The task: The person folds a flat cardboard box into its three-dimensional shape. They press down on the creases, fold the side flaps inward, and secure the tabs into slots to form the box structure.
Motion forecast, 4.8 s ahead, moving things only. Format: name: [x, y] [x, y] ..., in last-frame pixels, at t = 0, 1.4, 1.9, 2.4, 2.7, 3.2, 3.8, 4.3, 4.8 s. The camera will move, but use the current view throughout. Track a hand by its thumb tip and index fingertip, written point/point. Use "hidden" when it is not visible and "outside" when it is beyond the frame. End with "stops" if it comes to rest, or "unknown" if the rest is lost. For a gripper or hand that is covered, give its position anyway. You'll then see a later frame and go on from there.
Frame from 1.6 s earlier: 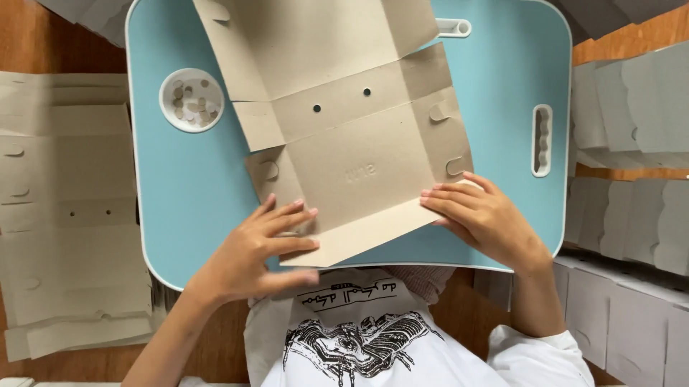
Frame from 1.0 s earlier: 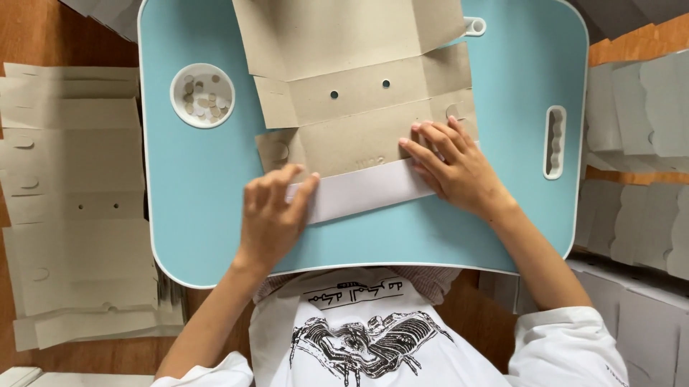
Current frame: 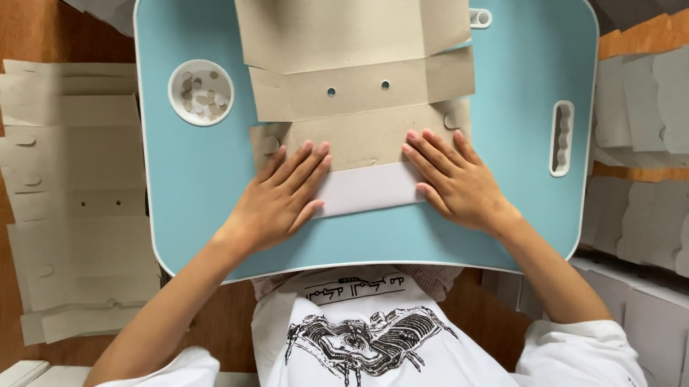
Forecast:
beige and white cardboard box blank: [361, 92] [336, 87] [332, 84] [329, 85] [328, 84] [335, 83] [338, 79] [339, 80] [343, 80]
left hand: [323, 204]/[329, 160] [376, 199]/[384, 146] [353, 196]/[358, 116] [354, 197]/[347, 116] [353, 195]/[347, 120] [329, 202]/[344, 117] [301, 207]/[330, 131] [298, 212]/[320, 117] [324, 204]/[334, 116]
right hand: [415, 186]/[404, 147] [377, 198]/[388, 148] [359, 194]/[360, 126] [364, 196]/[361, 130] [361, 196]/[357, 123] [383, 190]/[377, 123] [426, 175]/[433, 125] [425, 182]/[392, 95] [393, 163]/[344, 114]

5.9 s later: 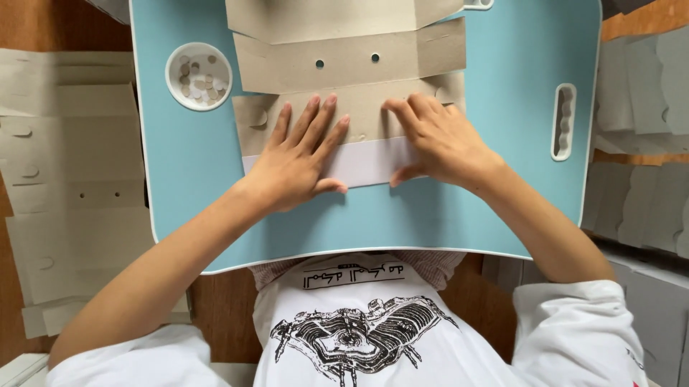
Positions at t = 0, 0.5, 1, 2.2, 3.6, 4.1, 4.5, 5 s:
beige and white cardboard box blank: [349, 72] [345, 78] [363, 90] [393, 59] [397, 46] [402, 47] [393, 49] [391, 49]
left hand: [347, 191]/[346, 120] [314, 208]/[323, 166] [317, 205]/[319, 186] [306, 113]/[331, 83] [382, 150]/[381, 37] [369, 157]/[397, 46] [341, 156]/[342, 51] [348, 157]/[343, 47]
right hand: [396, 185]/[388, 103] [421, 191]/[409, 159] [456, 181]/[443, 179] [471, 84]/[463, 64] [378, 150]/[368, 70] [408, 149]/[409, 74] [453, 151]/[465, 74] [412, 149]/[410, 62]

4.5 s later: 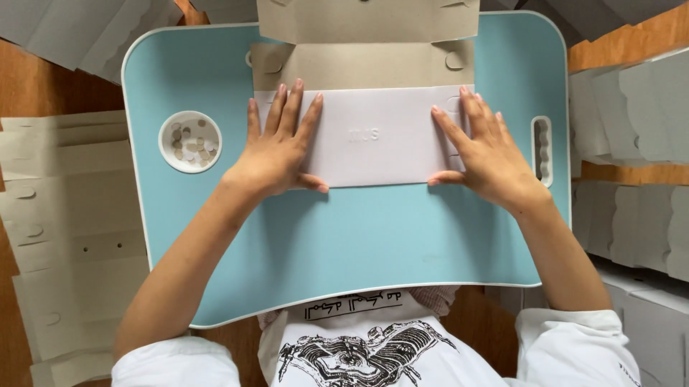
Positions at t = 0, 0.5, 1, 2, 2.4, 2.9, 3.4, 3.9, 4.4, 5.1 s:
beige and white cardboard box blank: [364, 91] [361, 93] [371, 97] [363, 89] [363, 90] [367, 95] [368, 93] [369, 93] [356, 104] [328, 106]
left hand: [325, 193]/[316, 97] [330, 194]/[316, 94] [328, 161]/[306, 88] [340, 149]/[313, 93] [337, 146]/[312, 93] [316, 134]/[298, 89] [334, 144]/[310, 94] [308, 122]/[266, 82] [272, 137]/[261, 95] [224, 170]/[241, 157]
right hand: [431, 182]/[436, 109] [391, 184]/[380, 103] [331, 197]/[319, 106] [404, 186]/[424, 96] [385, 183]/[404, 86] [300, 191]/[300, 94] [371, 187]/[364, 130] [427, 180]/[416, 136] [405, 186]/[426, 99] [374, 144]/[353, 158]

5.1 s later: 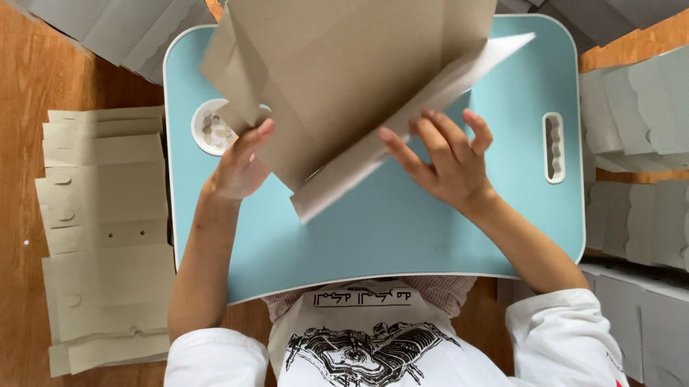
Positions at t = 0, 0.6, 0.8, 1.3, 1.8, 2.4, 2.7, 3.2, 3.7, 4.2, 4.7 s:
beige and white cardboard box blank: [361, 91] [380, 110] [381, 117] [388, 118] [405, 119] [413, 111] stops
left hand: [263, 148]/[280, 135] [279, 102]/[309, 113] [301, 111]/[273, 79] [382, 203]/[364, 136] [407, 226]/[388, 156] [413, 224]/[401, 158] [412, 224]/[400, 158] [413, 224]/[401, 157] [411, 226]/[397, 157] [412, 226]/[391, 155] [413, 226]/[391, 154]
right hand: [399, 130]/[382, 137] [364, 212]/[357, 152] [361, 209]/[353, 149] [394, 169]/[378, 137] [382, 184]/[400, 101] [413, 144]/[448, 73] [444, 111]/[503, 46] [472, 80]/[541, 29] [456, 108]/[476, 58] [393, 172]/[425, 98] [413, 147]/[461, 64]

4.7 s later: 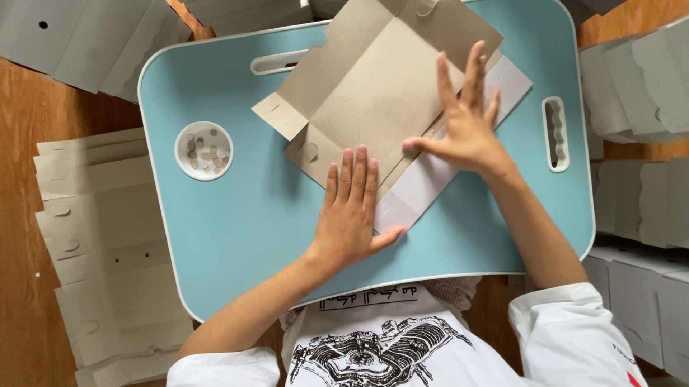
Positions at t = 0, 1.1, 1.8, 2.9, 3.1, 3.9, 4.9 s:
beige and white cardboard box blank: [394, 110] [392, 172] [374, 156] [374, 174] [374, 178] [326, 185] [299, 194]
left hand: [406, 230]/[374, 160] [309, 271]/[337, 203] [405, 190]/[404, 126] [318, 116]/[321, 102] [345, 146]/[329, 92] [343, 119]/[344, 77] [323, 83]/[309, 44]
right hand: [398, 150]/[440, 55] [364, 138]/[378, 76] [348, 106]/[370, 56] [379, 110]/[361, 100] [363, 132]/[355, 97] [385, 198]/[389, 144] [323, 161]/[326, 116]

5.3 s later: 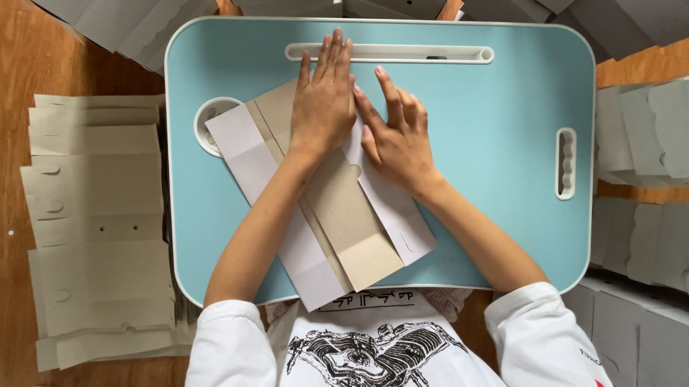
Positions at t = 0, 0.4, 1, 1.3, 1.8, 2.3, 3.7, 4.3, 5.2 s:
beige and white cardboard box blank: [323, 188] [325, 187] [326, 185] [324, 187] [331, 188] [334, 187] [332, 188] [342, 177] [345, 181]
left hand: [351, 79]/[349, 40] [352, 77]/[348, 38] [354, 76]/[349, 36] [355, 77]/[350, 37] [361, 80]/[354, 40] [360, 75]/[353, 36] [353, 63]/[336, 23] [395, 108]/[400, 63] [411, 141]/[402, 101]
right hand: [369, 128]/[355, 90] [396, 171]/[382, 142] [422, 237]/[415, 207] [416, 205]/[403, 178] [383, 138]/[367, 114] [387, 139]/[372, 111] [424, 217]/[432, 193] [467, 204]/[462, 201] [447, 185]/[448, 152]

